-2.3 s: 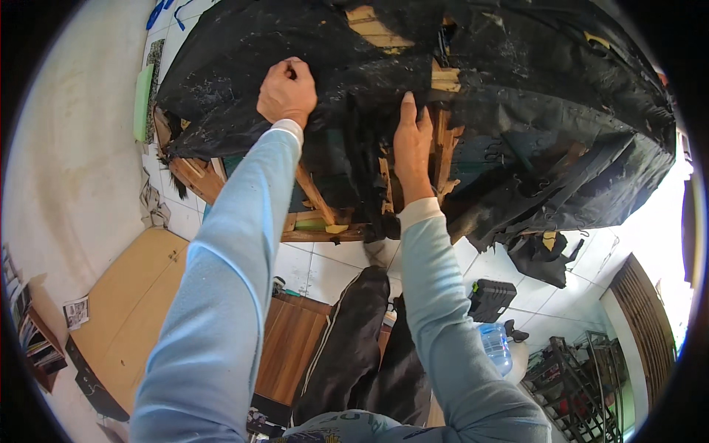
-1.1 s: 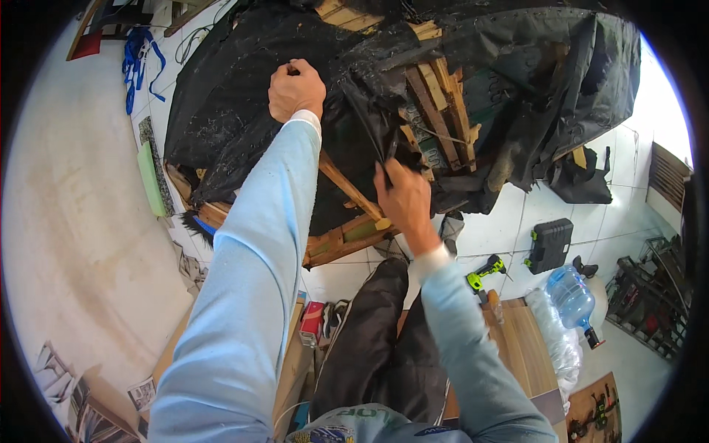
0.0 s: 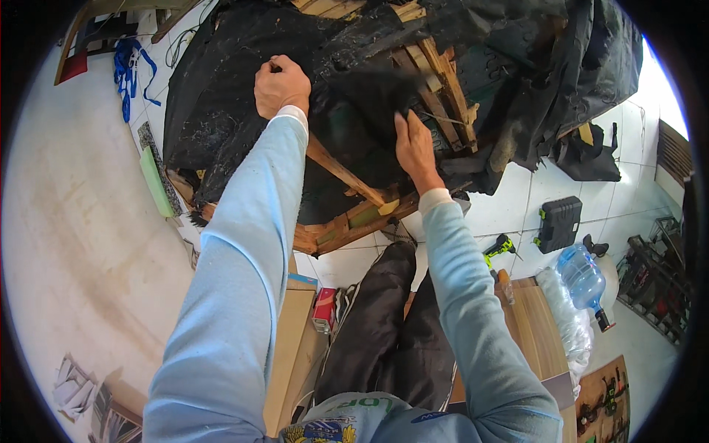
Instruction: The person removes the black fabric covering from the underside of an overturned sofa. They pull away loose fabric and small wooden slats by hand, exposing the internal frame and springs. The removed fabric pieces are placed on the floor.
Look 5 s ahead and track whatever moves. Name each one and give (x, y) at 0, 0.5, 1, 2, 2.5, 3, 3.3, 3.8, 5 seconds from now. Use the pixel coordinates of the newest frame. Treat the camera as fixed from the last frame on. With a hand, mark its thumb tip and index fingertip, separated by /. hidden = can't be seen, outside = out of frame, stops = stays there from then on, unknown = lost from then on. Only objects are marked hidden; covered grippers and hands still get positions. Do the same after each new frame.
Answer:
black fabric sofa covering: (360, 100) (355, 109) (370, 114) (367, 112) (377, 121) (377, 129) (400, 152) (394, 150) (392, 144)
left hand: (277, 55)/(273, 63) (272, 56)/(271, 65) (272, 57)/(270, 67) (275, 56)/(270, 66) (274, 52)/(263, 61) (254, 41)/(240, 53) (298, 67)/(263, 68) (344, 119)/(328, 115) (390, 173)/(377, 168)
right hand: (398, 119)/(400, 119) (359, 164)/(371, 166) (406, 184)/(433, 171) (412, 206)/(411, 202) (455, 188)/(460, 171) (484, 206)/(489, 195) (448, 179)/(456, 165) (438, 172)/(445, 171) (422, 155)/(427, 146)

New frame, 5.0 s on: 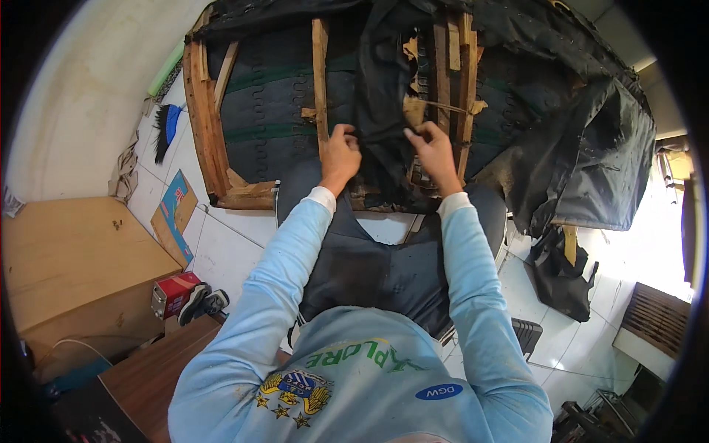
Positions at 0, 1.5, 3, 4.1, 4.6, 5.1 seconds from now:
black fabric sofa covering: (382, 105) (388, 98) (374, 62) (354, 46) stops
thin forked wood strip: hidden hidden (398, 93) (375, 74) (384, 68) outside
short wooden slat with splinter: hidden (432, 116) (446, 130) stops
left hand: (358, 140)/(348, 129) (399, 156)/(394, 146) (409, 107)/(388, 97) (393, 100)/(363, 96) (393, 90)/(369, 99) (287, 10)/(280, 25)
right hand: (405, 134)/(413, 135) (429, 109)/(428, 117) (421, 133)/(431, 124) (395, 136)/(398, 132) stops

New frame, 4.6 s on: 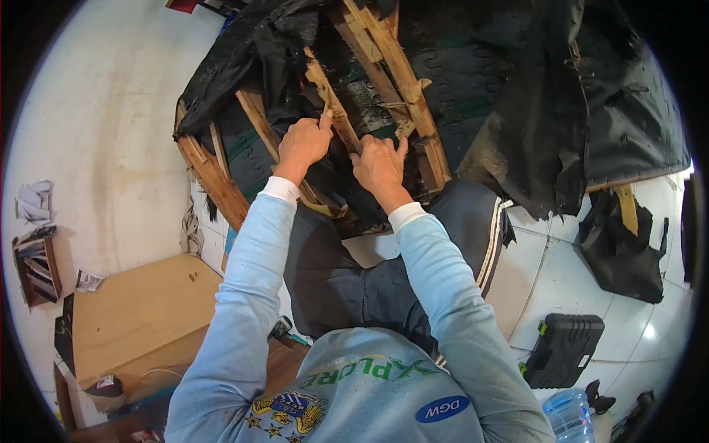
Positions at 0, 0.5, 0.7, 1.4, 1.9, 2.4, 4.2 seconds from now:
black fabric sofa covering: (282, 89) (282, 89) (282, 89) (296, 98) (293, 102) (298, 124) (286, 90)
thin forked wood strip: (321, 94) (194, 87) (287, 107) (285, 112) (285, 112) (285, 112) hidden
left hand: (331, 115)/(321, 131) (203, 106)/(212, 114) (262, 113)/(229, 88) (291, 21)/(281, 26) (314, 46)/(284, 62) (303, 56)/(294, 75) (335, 92)/(318, 100)

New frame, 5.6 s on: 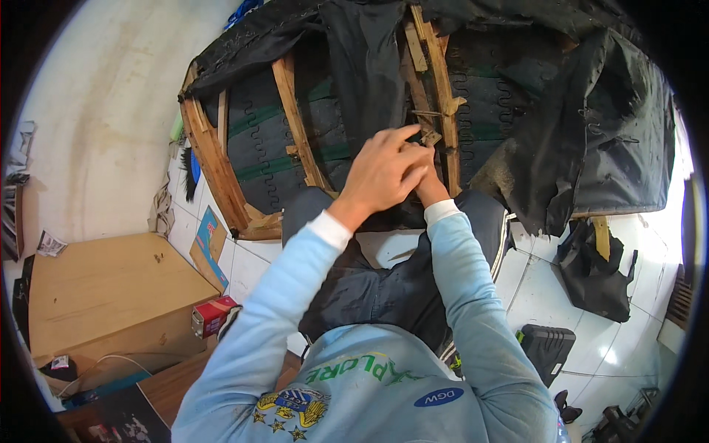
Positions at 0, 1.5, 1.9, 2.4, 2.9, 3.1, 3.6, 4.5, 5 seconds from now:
black fabric sofa covering: (368, 89) (358, 125) (361, 111) (362, 111) (363, 112) (358, 120) (365, 134) (357, 125) (344, 116)
left hand: (415, 164)/(411, 147) (370, 180)/(359, 168) (374, 185)/(373, 180) (387, 196)/(381, 186) (390, 206)/(381, 206) (381, 213)/(376, 210) (374, 230)/(376, 224) (375, 204)/(367, 208) (361, 148)/(338, 134)
right hand: (390, 169)/(389, 146) (391, 224)/(403, 210) (386, 205)/(404, 196) (387, 212)/(400, 202) (390, 219)/(404, 201) (392, 205)/(406, 196) (387, 207)/(396, 210) (388, 215)/(393, 211) (359, 232)/(363, 198)

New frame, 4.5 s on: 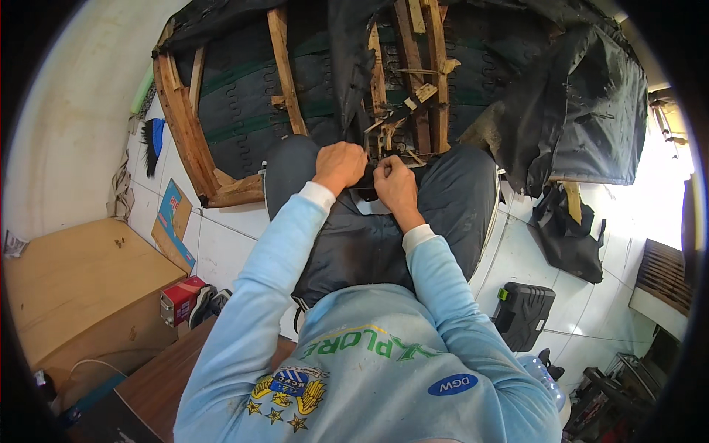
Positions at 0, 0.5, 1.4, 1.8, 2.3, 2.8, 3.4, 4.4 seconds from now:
black fabric sofa covering: (351, 78) (337, 69) (329, 43) (333, 38) (326, 48) (340, 41) stops
short wooden slat with splinter: (417, 100) (417, 100) (417, 100) (417, 100) (413, 106) (457, 195) (508, 101) (508, 101)
broken splintered wooden slat: hidden (381, 107) (381, 107) (381, 107) (381, 107) (381, 107) (381, 107) (371, 94)
left hand: (365, 158)/(355, 162) (354, 100)/(330, 86) (350, 48)/(308, 29) (370, 9)/(350, 10) outside/(335, 5) (390, 87)/(381, 71) (369, 81)/(374, 92) (359, 90)/(369, 104)
right hand: (379, 169)/(383, 166) (346, 187)/(350, 153) (356, 131)/(358, 124) (377, 91)/(388, 83) (371, 130)/(380, 112) (415, 178)/(420, 176) (428, 75)/(459, 63) (365, 98)/(368, 103)

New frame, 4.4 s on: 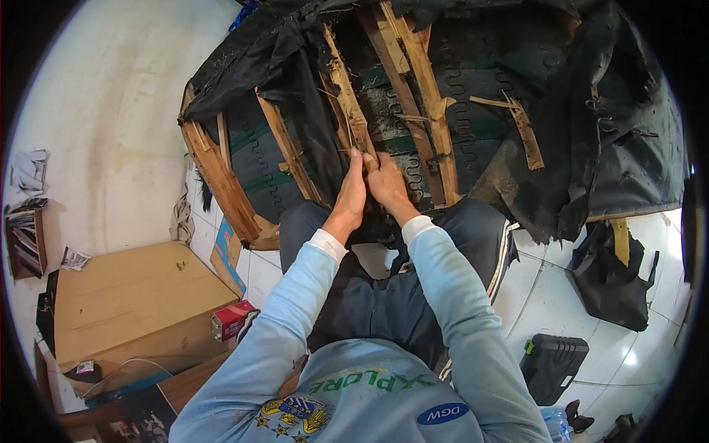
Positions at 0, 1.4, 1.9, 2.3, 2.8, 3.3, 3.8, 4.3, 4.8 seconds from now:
black fabric sofa covering: (310, 105) (310, 105) (310, 105) (310, 105) (310, 105) (323, 122) (346, 112) stops
broken splintered wooden slat: (367, 153) (357, 135) (351, 173) (377, 154) (380, 151) (381, 159) (378, 161) (403, 159) (388, 168)
left hand: (354, 150)/(374, 158) (369, 145)/(353, 145) (363, 178)/(351, 169) (365, 157)/(353, 145) (371, 129)/(354, 133) (339, 139)/(333, 142) (360, 165)/(347, 154) (360, 170)/(347, 153) (378, 199)/(359, 159)
right hand: (365, 155)/(377, 155) (354, 164)/(370, 157) (349, 189)/(360, 174) (370, 165)/(388, 158) (371, 171)/(396, 145) (377, 169)/(397, 152) (385, 174)/(407, 147) (406, 166)/(428, 158) (411, 193)/(437, 168)

